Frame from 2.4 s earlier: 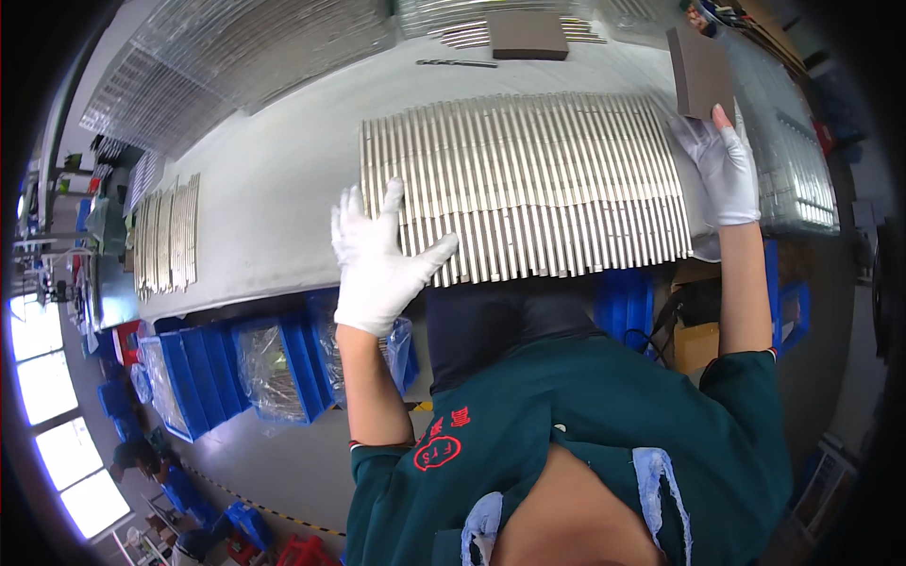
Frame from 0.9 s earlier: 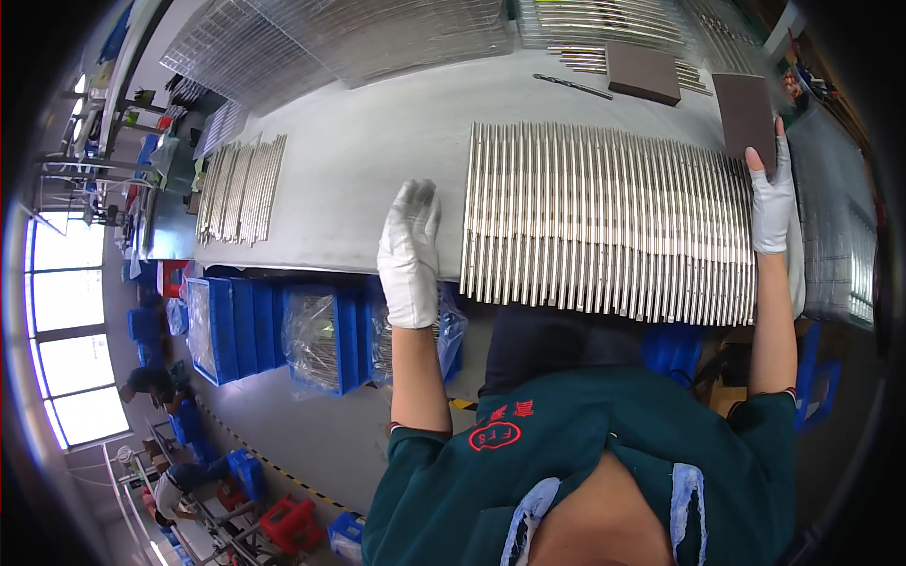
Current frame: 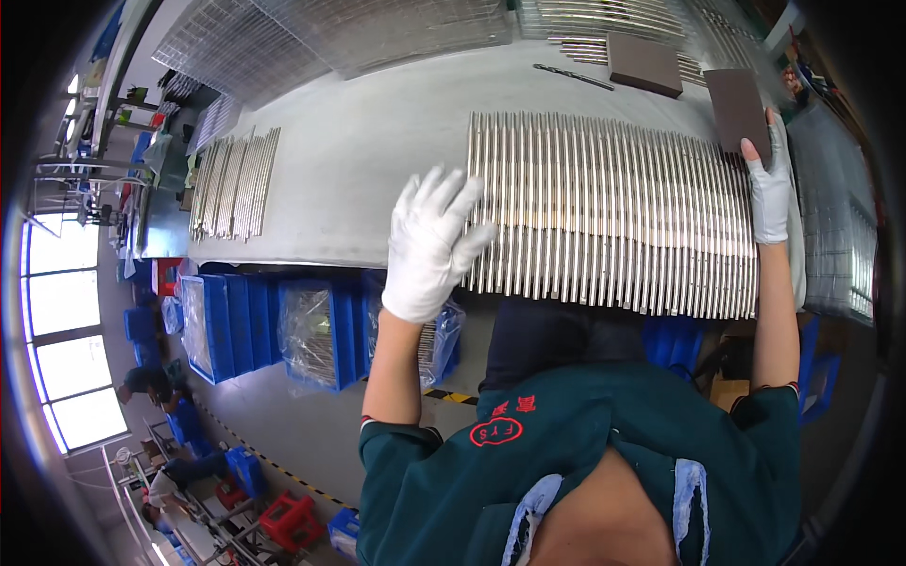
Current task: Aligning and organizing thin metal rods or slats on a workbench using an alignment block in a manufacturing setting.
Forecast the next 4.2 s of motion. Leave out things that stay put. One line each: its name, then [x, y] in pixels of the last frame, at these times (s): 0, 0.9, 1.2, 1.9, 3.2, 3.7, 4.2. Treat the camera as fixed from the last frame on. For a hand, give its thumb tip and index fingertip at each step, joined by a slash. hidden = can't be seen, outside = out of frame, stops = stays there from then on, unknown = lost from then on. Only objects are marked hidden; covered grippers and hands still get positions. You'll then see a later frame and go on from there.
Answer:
row of thin metal rods: [616, 212] [604, 219] [610, 216] [622, 218] [637, 219] [607, 209] [617, 215]
left hand: [501, 227]/[478, 176] [543, 140]/[526, 98] [530, 142]/[514, 98] [605, 150]/[597, 100] [646, 172]/[653, 114] [623, 168]/[621, 114] [669, 179]/[666, 124]

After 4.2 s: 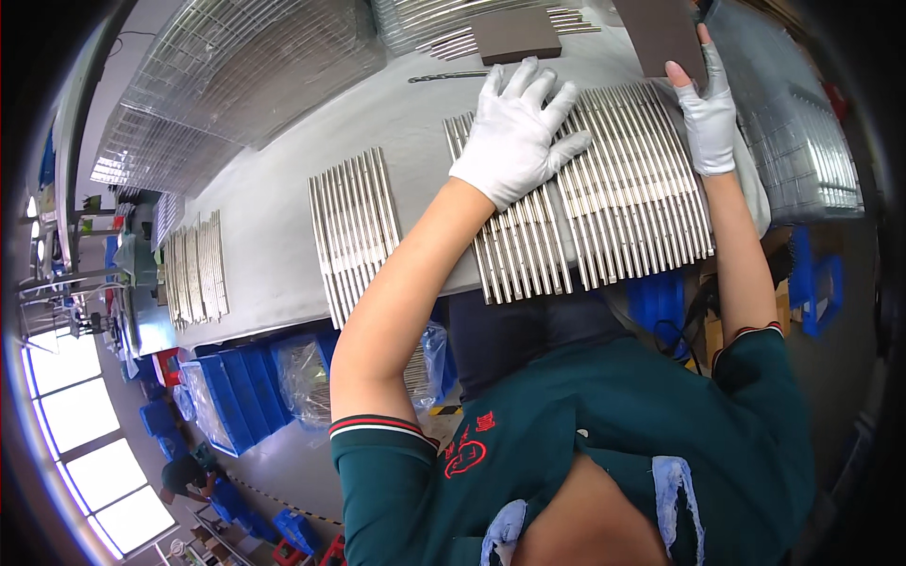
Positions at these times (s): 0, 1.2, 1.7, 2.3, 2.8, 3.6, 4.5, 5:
row of thin metal rods: [538, 198] [536, 193] [518, 199] [493, 198] [491, 199] [482, 204] [493, 206] [489, 207]
left hand: [587, 141]/[567, 86] [618, 151]/[607, 101] [631, 189]/[630, 135] [617, 320]/[615, 227] [672, 317]/[675, 221] [647, 325]/[650, 225] [632, 323]/[638, 225] [618, 317]/[627, 225]
right hand: [672, 64]/[699, 32] [669, 77]/[707, 30] [675, 77]/[715, 34] [666, 80]/[702, 38] stops

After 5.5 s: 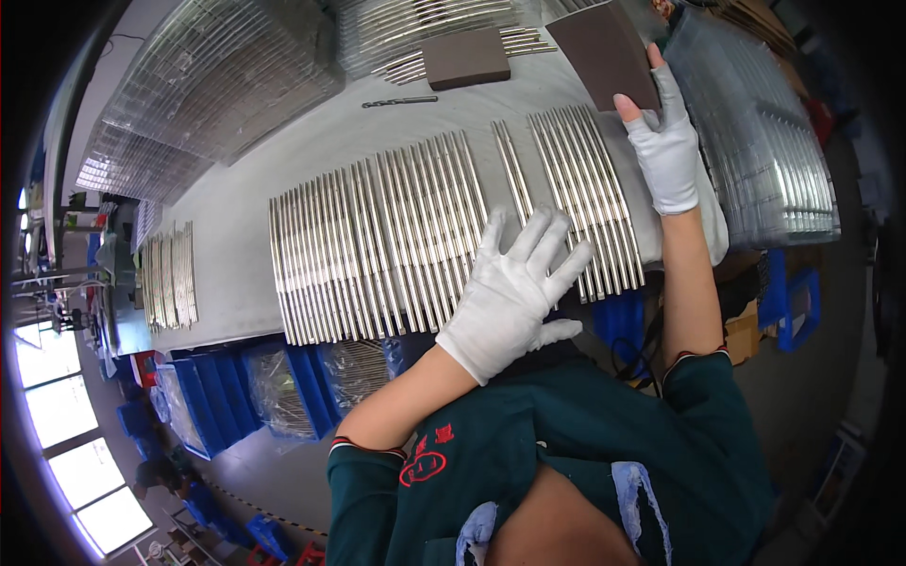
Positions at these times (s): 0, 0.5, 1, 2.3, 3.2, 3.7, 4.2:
brown sanding block: [604, 54] [603, 56] [581, 72] [539, 180] [574, 138] [605, 85] [603, 90]
left hand: [577, 331]/[590, 247] [530, 319]/[528, 250] [542, 305]/[541, 246] [566, 326]/[549, 286] [561, 325]/[549, 285] [559, 328]/[550, 276] [542, 320]/[518, 276]
right hand: [620, 99]/[650, 52] [617, 99]/[649, 52] [592, 108]/[616, 53] [581, 186]/[533, 147] [611, 160]/[584, 108] [619, 115]/[636, 65] [617, 118]/[634, 69]

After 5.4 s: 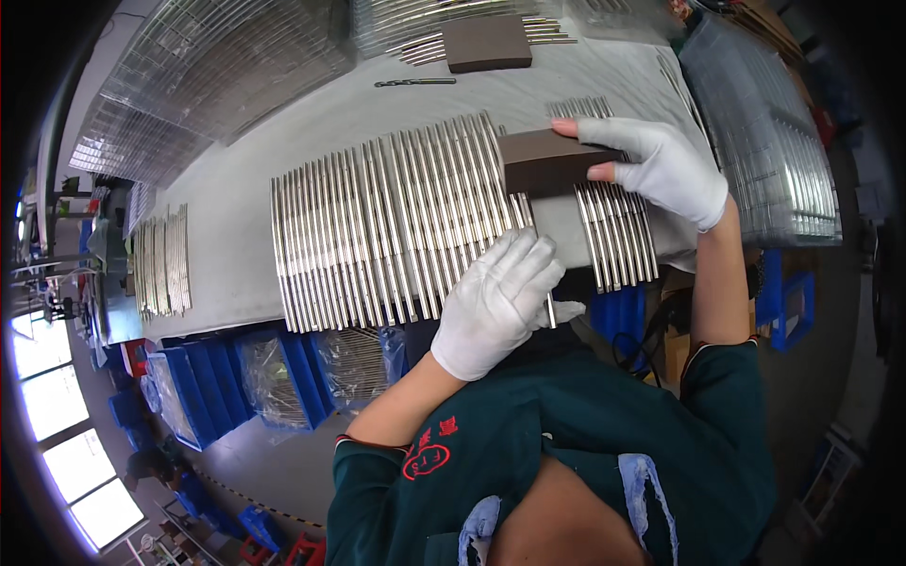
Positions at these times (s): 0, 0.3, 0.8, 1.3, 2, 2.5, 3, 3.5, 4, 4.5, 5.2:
brown sanding block: [553, 160] [563, 163] [568, 167] [550, 162] [622, 123] [563, 167] [619, 44] [603, 40] [613, 44] stops
row of thin metal rods: [439, 218] [438, 217] [440, 217] [438, 218] [442, 216] [443, 216] [443, 217] [447, 218] [450, 216] [465, 213] [459, 214]
left hand: [567, 306]/[556, 263] [570, 310]/[557, 266] [568, 311]/[560, 267] [568, 311]/[566, 264] [576, 308]/[590, 245] [578, 308]/[577, 269] [569, 309]/[581, 247] [586, 297]/[604, 233] [529, 315]/[503, 230] [570, 322]/[571, 233] [573, 335]/[578, 247]
right hand: [590, 176]/[552, 125] [597, 175]/[562, 126] [606, 177]/[572, 124] [592, 171]/[553, 122] [648, 153]/[642, 93] [604, 176]/[566, 129] [640, 82]/[652, 23] [617, 75]/[637, 30] [629, 75]/[655, 35] stops

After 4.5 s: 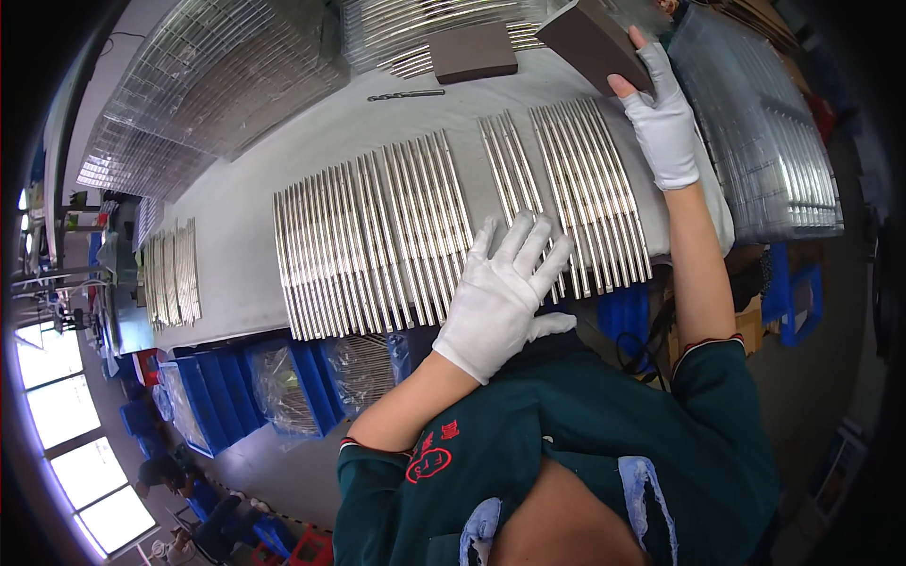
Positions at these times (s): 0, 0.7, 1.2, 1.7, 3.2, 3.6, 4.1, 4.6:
brown sanding block: [593, 50] [596, 48] [593, 51] [589, 57] [586, 61] [578, 64] [583, 64] [587, 61]
left hand: [569, 324]/[565, 236] [571, 337]/[571, 250] [505, 323]/[476, 244] [545, 322]/[533, 239] [498, 329]/[433, 229] [490, 324]/[422, 236] [423, 309]/[352, 246] [480, 326]/[414, 235]
right hand: [612, 78]/[632, 33] [617, 78]/[636, 36] [608, 79]/[624, 33] [604, 80]/[620, 34] [604, 85]/[618, 38] [598, 90]/[608, 42] [602, 89]/[611, 40] [605, 83]/[617, 37]

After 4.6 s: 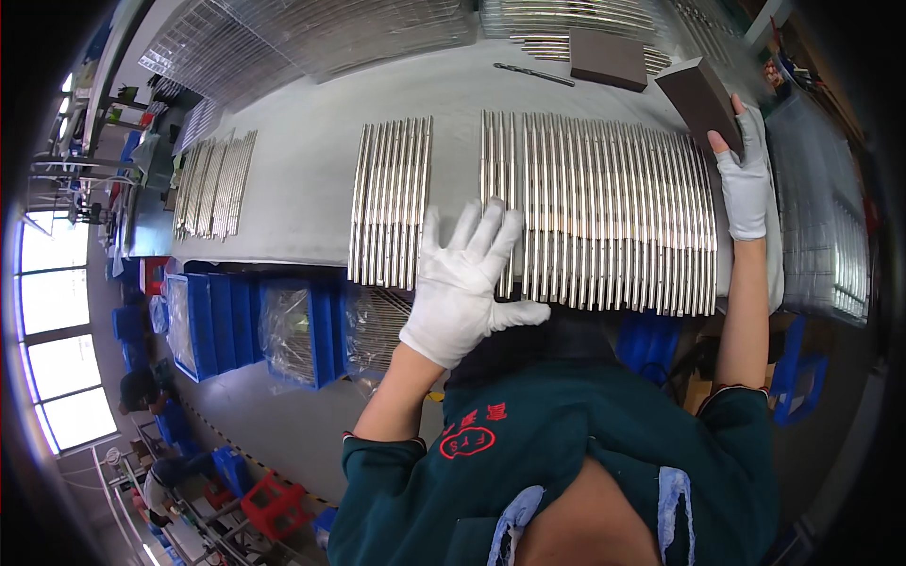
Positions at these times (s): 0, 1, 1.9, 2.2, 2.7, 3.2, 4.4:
brown sanding block: [699, 105] [702, 106] [690, 111] [585, 158] [559, 157] [502, 148] [465, 144]
row of thin metal rods: [545, 209] [560, 209] [565, 206] [558, 209] stops
left hand: [547, 317]/[507, 210] [417, 212]/[365, 174] [324, 165]/[391, 135] [321, 167]/[389, 138] [321, 166]/[393, 133] [314, 171]/[397, 130] [313, 169]/[401, 135]
right hand: [709, 130]/[731, 94] [711, 129]/[732, 95] [705, 140]/[721, 95] [616, 185]/[583, 131] [589, 181]/[549, 132] [539, 167]/[489, 128] [504, 159]/[455, 124]

